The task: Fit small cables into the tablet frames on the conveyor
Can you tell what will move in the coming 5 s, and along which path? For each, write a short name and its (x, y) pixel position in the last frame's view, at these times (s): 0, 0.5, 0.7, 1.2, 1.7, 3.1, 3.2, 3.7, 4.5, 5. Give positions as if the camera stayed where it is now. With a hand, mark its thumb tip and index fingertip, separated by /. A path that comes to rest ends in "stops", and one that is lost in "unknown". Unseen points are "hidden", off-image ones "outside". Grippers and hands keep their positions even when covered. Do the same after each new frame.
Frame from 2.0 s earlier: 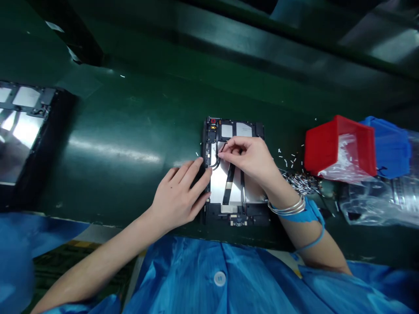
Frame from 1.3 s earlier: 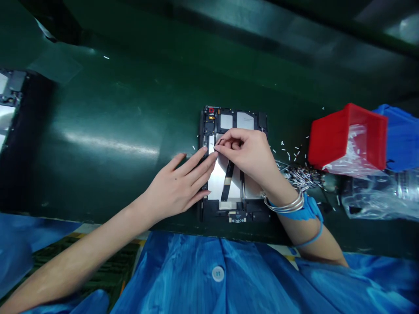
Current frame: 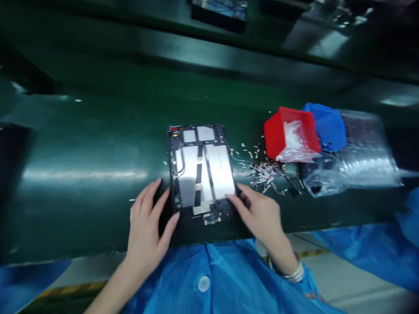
black tablet frame with silver panels: (202, 173) (198, 90) (197, 63) (220, 65) (220, 65) hidden hidden hidden hidden hidden
pile of small silver and gold cables: (265, 174) (265, 174) (265, 174) (265, 174) (268, 170) (267, 173) (267, 173) (267, 173) (267, 173) (276, 181)
right hand: (231, 189)/(235, 184) (274, 197)/(271, 186) (270, 195)/(276, 181) (288, 206)/(289, 192) (280, 217)/(275, 205) (305, 205)/(301, 205) (304, 205)/(300, 204) (279, 205)/(277, 206) (281, 206)/(276, 195) (278, 212)/(275, 204)

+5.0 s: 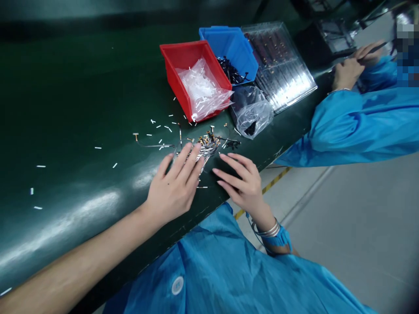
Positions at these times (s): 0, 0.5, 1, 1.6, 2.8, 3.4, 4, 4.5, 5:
left hand: (197, 178)/(202, 158) (207, 192)/(211, 175) (207, 192)/(210, 174) (207, 193)/(211, 174) (209, 196)/(213, 173) (210, 197)/(213, 173) unknown
right hand: (220, 179)/(213, 173) (237, 148)/(233, 150) (243, 162)/(241, 163) (229, 165)/(226, 165) (217, 178)/(213, 173) (222, 178)/(217, 170) (221, 182)/(214, 175) (218, 184)/(212, 174) (221, 182)/(211, 172)

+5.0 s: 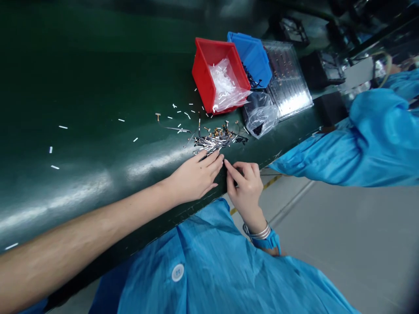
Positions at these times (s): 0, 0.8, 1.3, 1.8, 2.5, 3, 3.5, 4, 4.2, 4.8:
pile of small silver and gold cables: (215, 140) (209, 143) (201, 144) stops
thin cable with gold connector: (170, 128) (170, 128) (171, 126) (166, 124) (206, 171) hidden hidden hidden hidden hidden
left hand: (218, 184)/(222, 163) (197, 150)/(209, 138) (166, 116)/(165, 117) (156, 112)/(154, 123) (210, 195)/(207, 202) (219, 190)/(216, 162) (219, 186)/(218, 161) (216, 186)/(219, 162) (216, 186)/(219, 162) (216, 187)/(217, 165)
right hand: (231, 170)/(222, 161) (225, 159)/(215, 148) (221, 158)/(211, 148) (217, 160)/(209, 149) (219, 168)/(220, 174) (250, 145)/(245, 144) (252, 145)/(247, 145) (249, 146)/(245, 147) (246, 146)/(244, 150) (225, 157)/(224, 161)

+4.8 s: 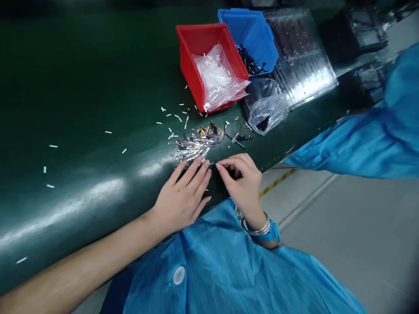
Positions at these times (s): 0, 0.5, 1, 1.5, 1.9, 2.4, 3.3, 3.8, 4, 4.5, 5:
thin curved black cable: (229, 137) (229, 137) (229, 137) (229, 137) (232, 140) (229, 141) (204, 170) (206, 175) (205, 174) (201, 172) (200, 173)
left hand: (211, 196)/(213, 171) (212, 198)/(211, 170) (215, 207)/(216, 183) (216, 207)/(217, 182) (215, 206)/(216, 185) (212, 201)/(214, 185) (207, 174)/(209, 171) (213, 188)/(217, 181) (217, 193)/(219, 181) (215, 197)/(218, 185) (210, 200)/(215, 187)
right hand: (221, 162)/(219, 167) (219, 163)/(217, 167) (218, 170)/(216, 173) (220, 179)/(213, 173) (245, 146)/(245, 149) (235, 145)/(237, 149) (205, 185)/(199, 187) (259, 142)/(252, 139) (261, 146)/(255, 144) (256, 149)/(252, 155) (244, 153)/(243, 157)

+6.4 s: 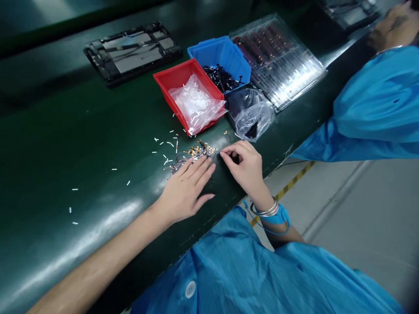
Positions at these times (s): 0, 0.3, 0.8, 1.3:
left hand: (216, 195)/(216, 167) (210, 203)/(214, 177) stops
right hand: (224, 152)/(222, 157) (221, 157)/(218, 161) (219, 162)/(213, 162) (223, 166)/(214, 160)

